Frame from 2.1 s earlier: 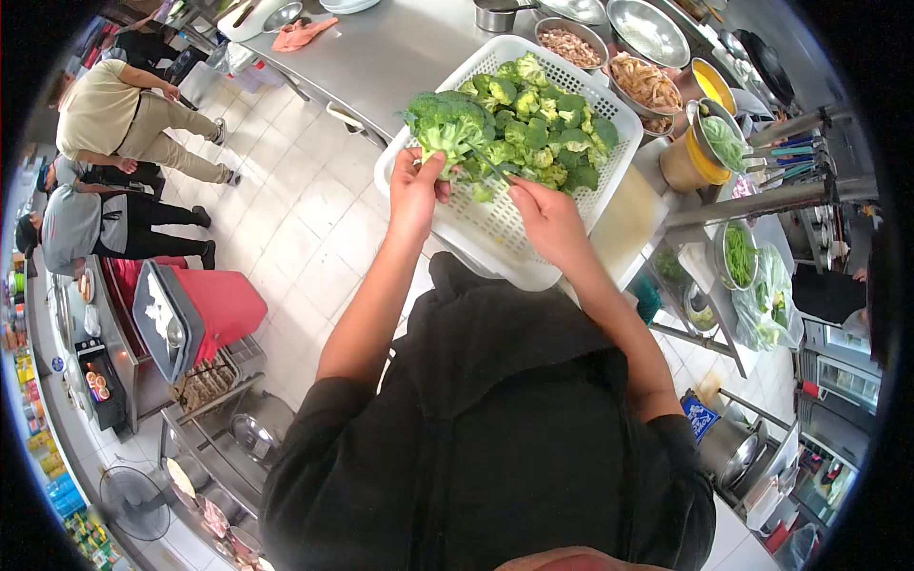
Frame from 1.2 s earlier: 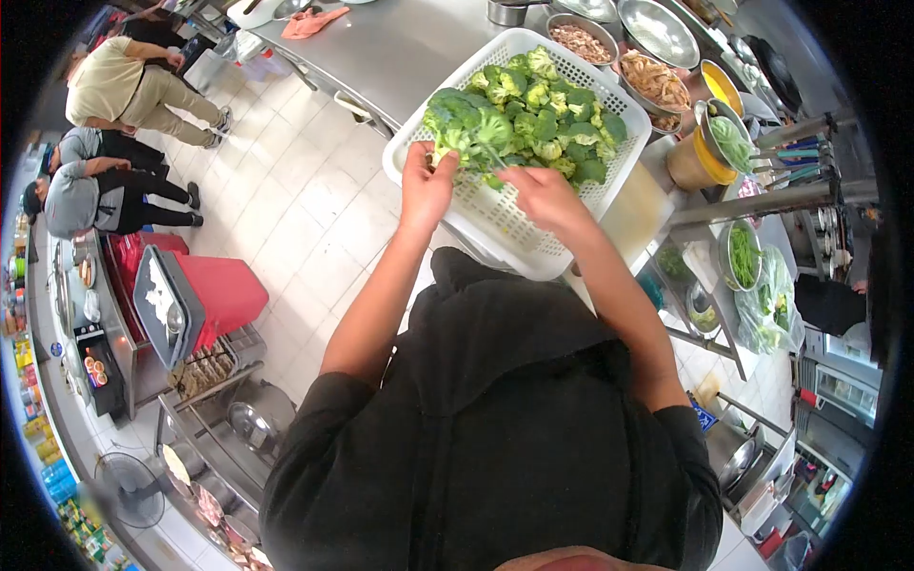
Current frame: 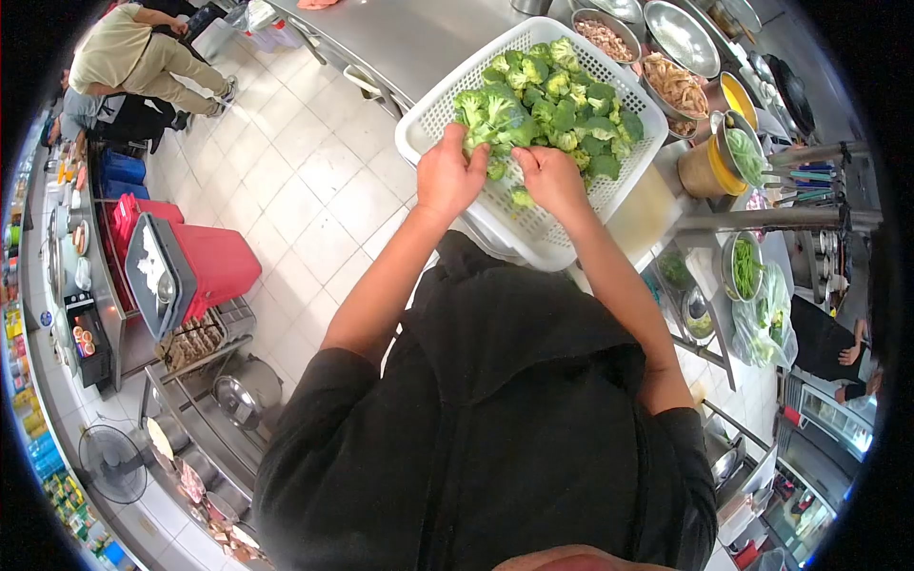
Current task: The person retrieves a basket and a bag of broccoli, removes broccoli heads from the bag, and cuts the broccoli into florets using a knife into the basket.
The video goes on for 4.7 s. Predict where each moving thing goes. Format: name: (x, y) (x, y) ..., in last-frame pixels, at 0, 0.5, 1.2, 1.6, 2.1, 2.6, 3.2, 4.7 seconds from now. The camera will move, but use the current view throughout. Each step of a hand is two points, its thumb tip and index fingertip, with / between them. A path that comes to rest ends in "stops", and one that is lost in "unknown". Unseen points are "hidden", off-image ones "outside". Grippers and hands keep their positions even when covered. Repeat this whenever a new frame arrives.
broccoli head with thick stalk: (488, 121) (500, 121) (511, 130) (504, 131) (533, 118) (523, 122) (528, 119) (527, 107)
small paring knife: (516, 147) (555, 171) (529, 158) (566, 148) (583, 114) (563, 129) (538, 149) (532, 137)
left hand: (485, 148)/(466, 135) (489, 155)/(475, 135) (497, 161)/(484, 140) (491, 157)/(475, 141) (492, 109)/(509, 125) (499, 122)/(497, 131) (512, 124)/(507, 131) (484, 110)/(516, 121)
right hand: (517, 153)/(523, 165) (580, 188)/(581, 191) (545, 170)/(552, 185) (578, 165)/(576, 183) (567, 132)/(558, 125) (561, 101)/(553, 114) (548, 163)/(572, 135) (542, 161)/(574, 124)

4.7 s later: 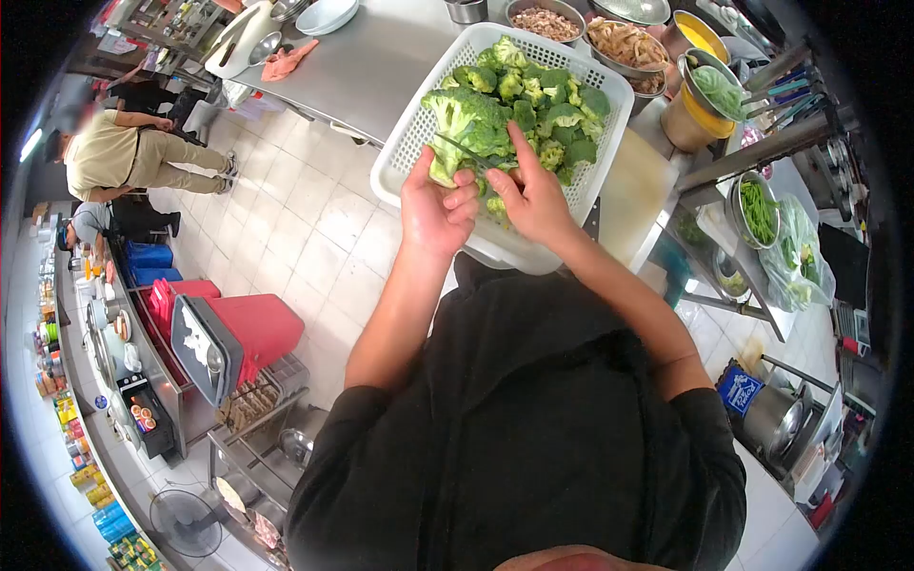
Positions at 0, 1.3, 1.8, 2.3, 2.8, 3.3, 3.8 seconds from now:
broccoli head with thick stalk: (463, 130) (454, 128) (452, 133) (443, 144) (463, 154) (447, 154) (465, 159)
small paring knife: (477, 157) (473, 143) (459, 134) (483, 155) (476, 155) (492, 165) (482, 156)
left hand: (424, 147)/(457, 147) (417, 148)/(446, 150) (421, 151)/(448, 157) (431, 166)/(443, 168) (457, 176)/(460, 177) (432, 176)/(446, 179) (437, 177)/(457, 181)
right hand: (491, 177)/(515, 128) (490, 162)/(502, 127) (473, 148)/(488, 120) (500, 169)/(521, 127) (490, 165)/(510, 129) (499, 171)/(509, 141) (490, 170)/(501, 137)

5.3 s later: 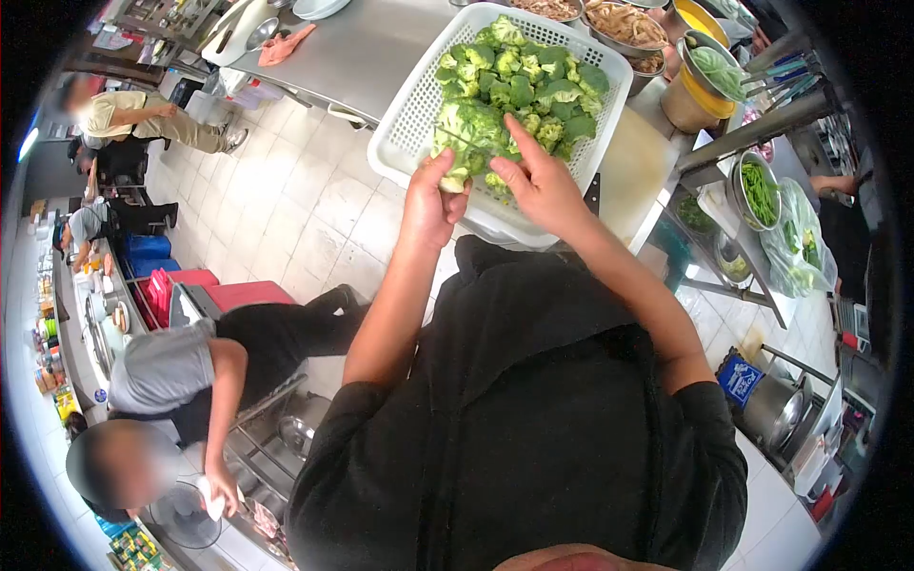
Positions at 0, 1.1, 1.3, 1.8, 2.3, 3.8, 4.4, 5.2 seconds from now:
broccoli head with thick stalk: (467, 138) (466, 129) (453, 130) (457, 122) (475, 115) (480, 134) (481, 144) (488, 147)
small paring knife: (481, 151) (500, 140) (515, 145) (505, 140) (495, 135) hidden (526, 112) (507, 157)
left hand: (443, 148)/(459, 155) (458, 145)/(458, 139) (451, 146)/(449, 141) (459, 146)/(451, 135) (431, 125)/(473, 129) (465, 148)/(473, 139) (445, 152)/(474, 148) (448, 153)/(487, 151)
right hand: (496, 164)/(512, 123) (509, 142)/(530, 113) (520, 147)/(544, 116) (524, 140)/(524, 128) (508, 142)/(526, 102) (505, 133)/(518, 111) (503, 134)/(512, 139) (514, 168)/(533, 120)

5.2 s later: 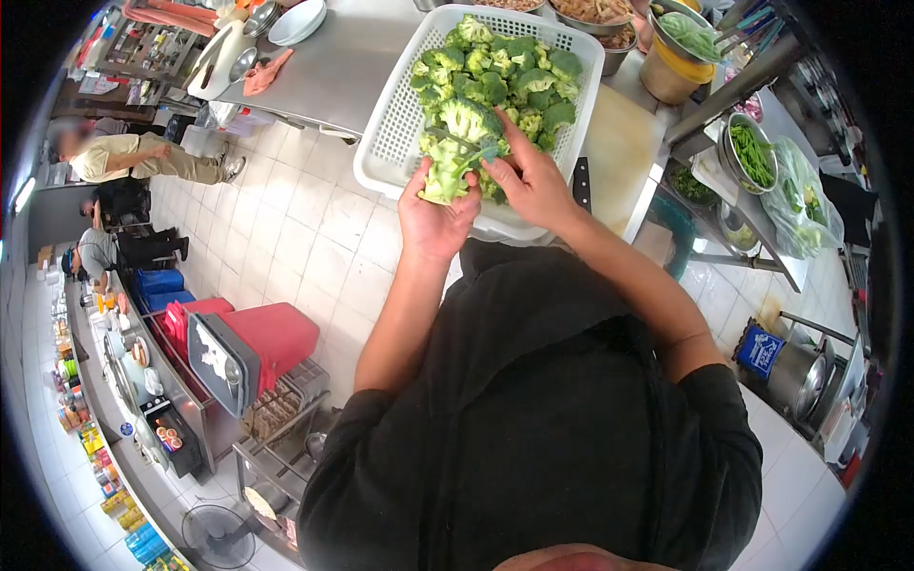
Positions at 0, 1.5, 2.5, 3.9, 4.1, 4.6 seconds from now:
broccoli head with thick stalk: (458, 147) (460, 146) (474, 146) (460, 154) (456, 158) (444, 164)
small paring knife: (478, 154) (476, 138) (529, 101) (475, 146) (473, 144) (462, 154)
left hand: (420, 159)/(458, 152) (418, 159)/(457, 153) (475, 181)/(436, 137) (424, 167)/(441, 150) (420, 170)/(438, 153) (453, 187)/(427, 163)
right hand: (485, 164)/(499, 114) (501, 153)/(494, 106) (488, 121)/(486, 102) (488, 159)/(502, 114) (482, 156)/(495, 118) (482, 164)/(493, 121)

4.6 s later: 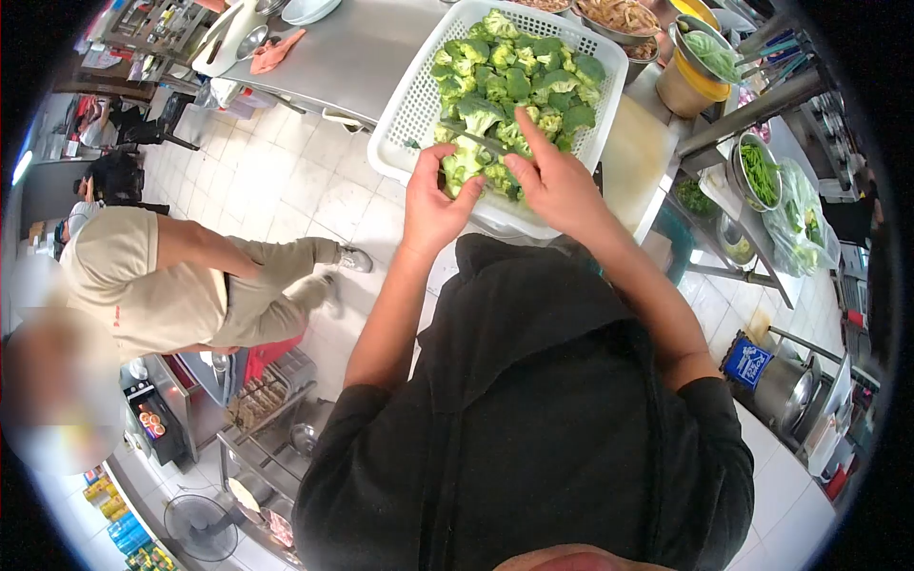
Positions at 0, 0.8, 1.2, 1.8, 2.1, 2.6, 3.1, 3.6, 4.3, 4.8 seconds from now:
broccoli head with thick stalk: (470, 156) (461, 157) (459, 155) (461, 163) (429, 149) (531, 150) (635, 166) (637, 156) stops
small paring knife: (493, 147) (514, 133) (498, 152) (486, 143) (495, 121) (569, 120) (666, 157) (729, 185) hidden hidden
left hand: (477, 180)/(453, 153) (469, 182)/(446, 156) (463, 181)/(447, 153) (459, 182)/(449, 153) (437, 171)/(422, 143) (479, 186)/(474, 138) (490, 186)/(487, 145) (490, 176)/(482, 142) (488, 167)/(475, 140) (487, 168)/(475, 141)
right hand: (514, 159)/(525, 117) (524, 144)/(527, 132) (508, 157)/(516, 139) (479, 155)/(485, 148) (496, 140)/(496, 143) (541, 140)/(544, 142) (647, 153)/(647, 169) (719, 188)/(714, 188) (815, 253)/(818, 257) (815, 250)/(818, 259)

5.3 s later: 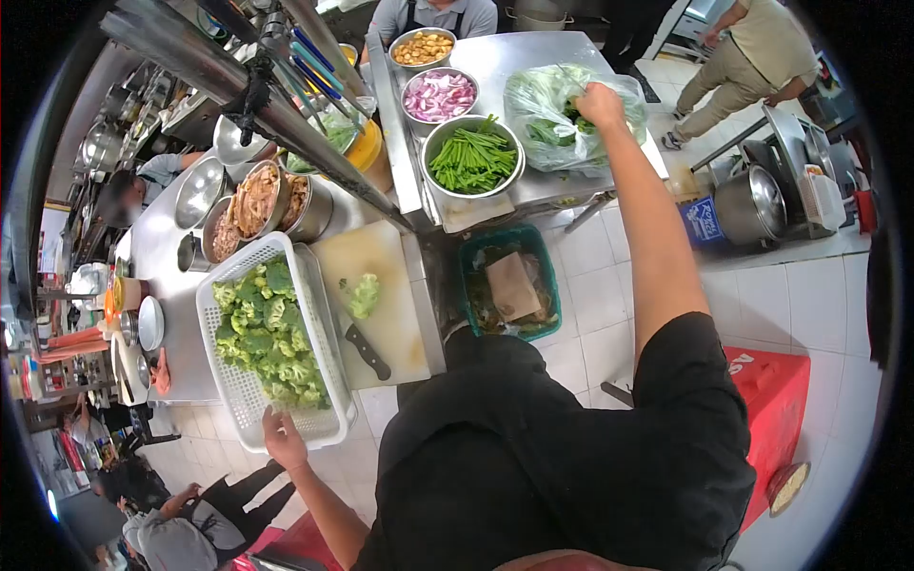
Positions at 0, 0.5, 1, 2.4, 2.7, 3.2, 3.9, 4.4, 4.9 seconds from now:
small paring knife: hidden (570, 72) (562, 97) hidden hidden hidden hidden hidden hidden
leafy broccoli head: hidden hidden hidden hidden hidden hidden (589, 113) (581, 109) (588, 89)
right hand: (585, 99)/(587, 94) (566, 87)/(585, 81) (563, 113)/(566, 117) (545, 87)/(546, 78) (543, 90)/(545, 88) (541, 81)/(544, 76) (593, 99)/(603, 93) (571, 88)/(583, 77) (578, 56)/(589, 48)

